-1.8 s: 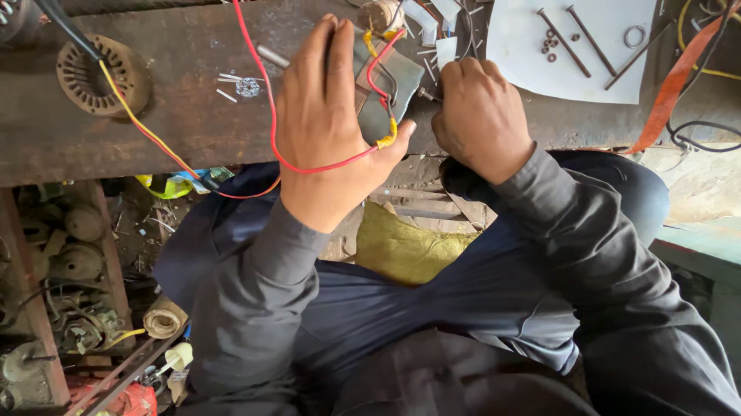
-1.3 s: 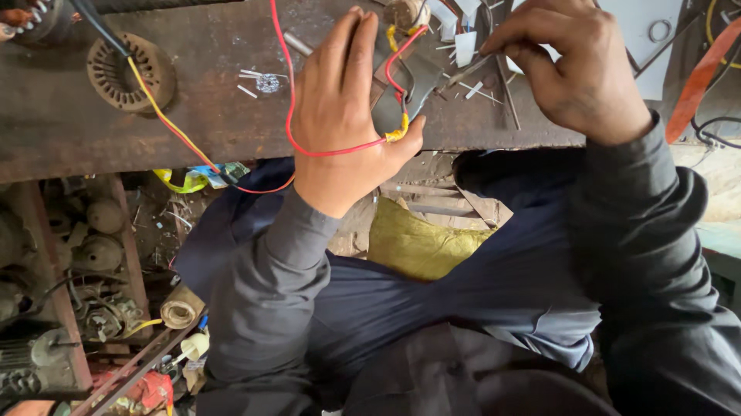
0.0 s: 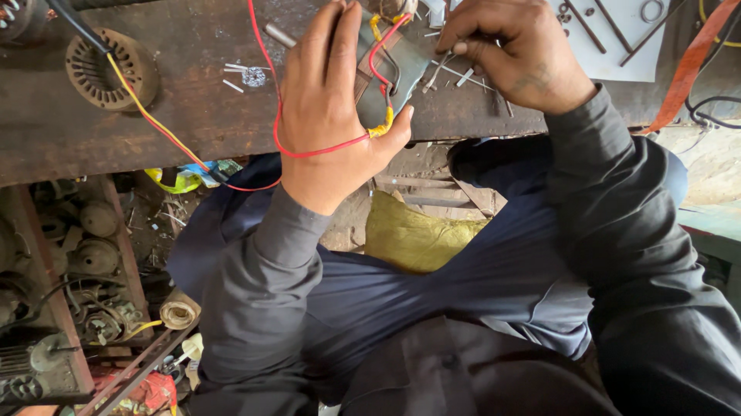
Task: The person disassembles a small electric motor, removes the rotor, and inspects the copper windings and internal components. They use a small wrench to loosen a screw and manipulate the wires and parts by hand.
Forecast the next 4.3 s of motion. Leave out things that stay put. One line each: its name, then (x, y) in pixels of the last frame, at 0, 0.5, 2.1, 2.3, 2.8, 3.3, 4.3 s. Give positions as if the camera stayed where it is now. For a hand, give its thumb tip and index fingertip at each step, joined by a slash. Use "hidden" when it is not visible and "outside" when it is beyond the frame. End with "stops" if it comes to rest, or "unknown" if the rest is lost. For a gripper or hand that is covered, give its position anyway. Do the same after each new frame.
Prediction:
small grey electric motor with wires: (374, 69) (373, 70) (380, 55) (382, 52) (384, 66) (378, 58) (397, 61)
small steel wrench: (441, 67) (440, 63) (444, 46) (454, 40) (474, 27) (470, 40) (460, 66)
left hand: (401, 112)/(347, 14) (400, 111)/(348, 14) (408, 82)/outside (416, 77)/outside (424, 85)/outside (417, 78)/outside (437, 93)/(386, 23)
right hand: (463, 47)/(451, 46) (463, 45)/(452, 45) (508, 46)/(485, 15) (472, 123)/(482, 84) (476, 53)/(476, 38) (498, 41)/(499, 33) (494, 57)/(475, 53)

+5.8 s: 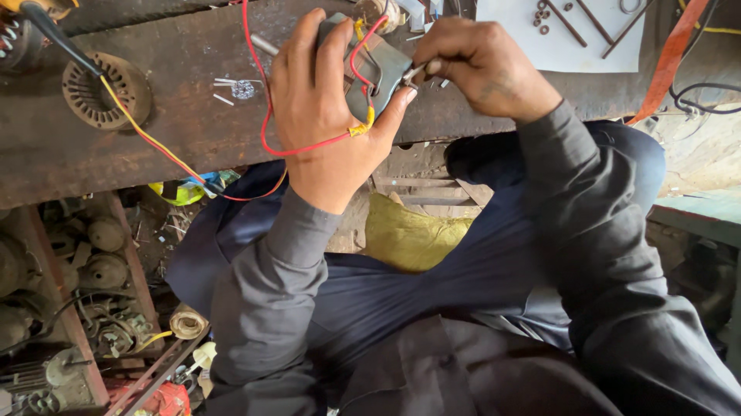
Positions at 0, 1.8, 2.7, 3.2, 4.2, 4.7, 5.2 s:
small steel wrench: (421, 70) (433, 57) (436, 57) (437, 57) (413, 82) (429, 59) (422, 80)
left hand: (402, 95)/(343, 34) (400, 85)/(338, 14) (402, 84)/(340, 12) (404, 85)/(335, 17) (408, 90)/(345, 27) (407, 93)/(341, 19) (393, 79)/(329, 13)
right hand: (432, 67)/(421, 60) (459, 77)/(468, 87) (449, 123)/(456, 98) (455, 53)/(444, 35) (418, 88)/(413, 90) (466, 67)/(450, 42) (412, 141)/(427, 97)

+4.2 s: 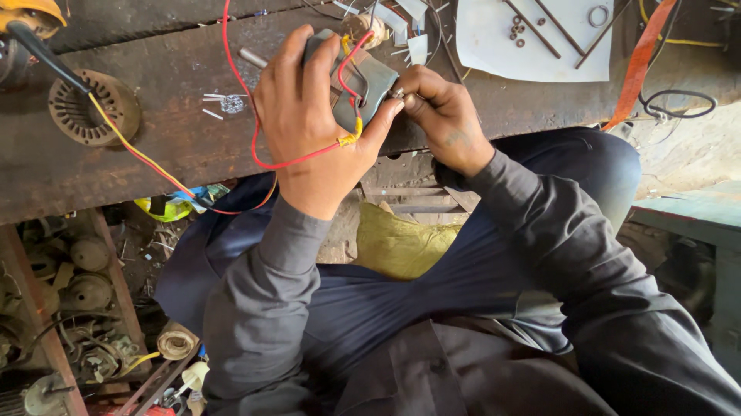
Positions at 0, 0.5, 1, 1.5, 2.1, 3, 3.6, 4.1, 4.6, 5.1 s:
small grey electric motor with wires: (347, 81) (343, 81) (337, 74) (341, 72) (336, 73) (330, 96) (349, 95) (351, 99) (346, 103) (346, 105)
small steel wrench: (399, 95) (410, 75) (402, 95) (404, 70) (420, 57) stops
left hand: (393, 102)/(331, 46) (392, 105)/(327, 38) (379, 93)/(316, 33) (381, 93)/(315, 31) (376, 90)/(307, 29) (299, 50)/(296, 32) (315, 37)/(307, 38) (321, 30)/(305, 41) (309, 32)/(299, 43) (309, 33)/(296, 47)
right hand: (404, 100)/(398, 102) (446, 81)/(430, 58) (400, 150)/(412, 109) (423, 74)/(420, 67) (435, 50)/(435, 44) (394, 94)/(402, 91) (404, 106)/(412, 98) (418, 109)/(422, 100) (407, 103)/(417, 92) (411, 93)/(417, 85)

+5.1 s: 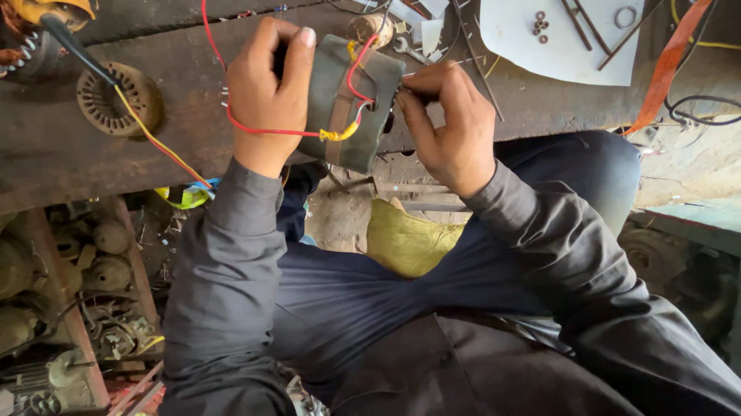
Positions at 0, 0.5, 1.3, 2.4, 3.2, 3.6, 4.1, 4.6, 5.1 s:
left hand: (309, 33)/(297, 47) (310, 39)/(298, 53) (311, 40)/(297, 61) (326, 50)/(305, 45) (326, 50)/(302, 43) (323, 44)/(299, 40) (323, 44)/(302, 42) (328, 43)/(307, 34) (331, 41)/(310, 33)
right hand: (409, 93)/(415, 85) (403, 91)/(403, 100) (397, 108)/(413, 95) (406, 79)/(398, 104) (400, 92)/(397, 87) (395, 91)/(400, 81) (398, 79)/(389, 120) (393, 98)/(394, 103) (396, 96)/(410, 87)

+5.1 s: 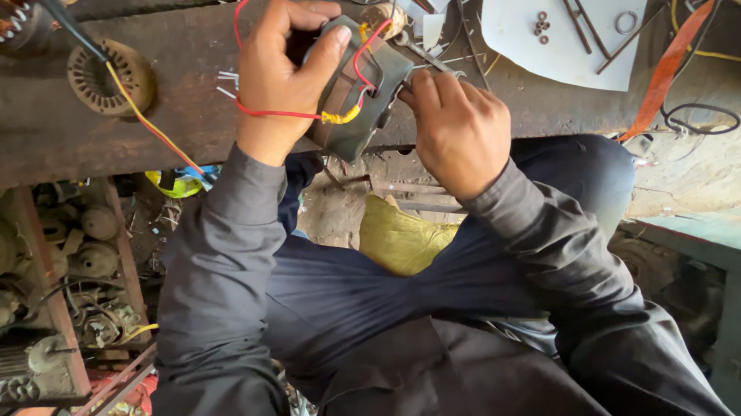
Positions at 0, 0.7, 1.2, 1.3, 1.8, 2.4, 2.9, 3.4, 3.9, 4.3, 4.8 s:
small grey electric motor with wires: (353, 88) (361, 76) (361, 65) (363, 64) (362, 67) (367, 58) (369, 56) (365, 57) (367, 43) (368, 29) (363, 36)
left hand: (339, 34)/(318, 24) (376, 127)/(351, 40) (384, 116)/(353, 16) (380, 120)/(351, 21) (381, 110)/(368, 21) (386, 105)/(371, 22) (379, 105)/(369, 19) (374, 106)/(369, 21) (394, 86)/(369, 3) (398, 54)/(386, 1) (397, 47)/(394, 12)
right hand: (403, 93)/(417, 85) (400, 110)/(409, 120) (413, 84)/(404, 113) (413, 84)/(404, 118) (406, 100)/(415, 102) (418, 77)/(407, 108) (409, 84)/(406, 94) (403, 90)/(424, 85) (449, 55)/(419, 90) (457, 38)/(430, 74) (417, 69)/(425, 53)

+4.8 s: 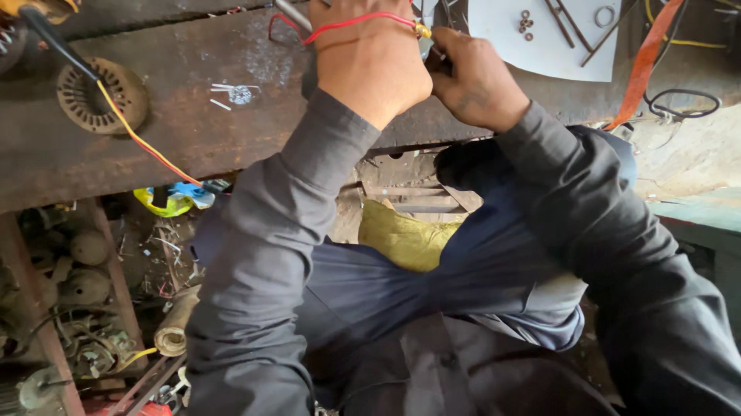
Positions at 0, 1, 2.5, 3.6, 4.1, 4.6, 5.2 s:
small grey electric motor with wires: (370, 37) (364, 39) (358, 73) (346, 80) (332, 78) (346, 78) (355, 90)
left hand: (405, 46)/(402, 13) (391, 54)/(389, 13) (361, 25)/outside unknown
right hand: (423, 68)/(430, 53) (438, 47)/(436, 62) (520, 36)/(531, 18) (434, 47)/(437, 25) (554, 10)/outside (518, 17)/outside (392, 134)/(368, 76)

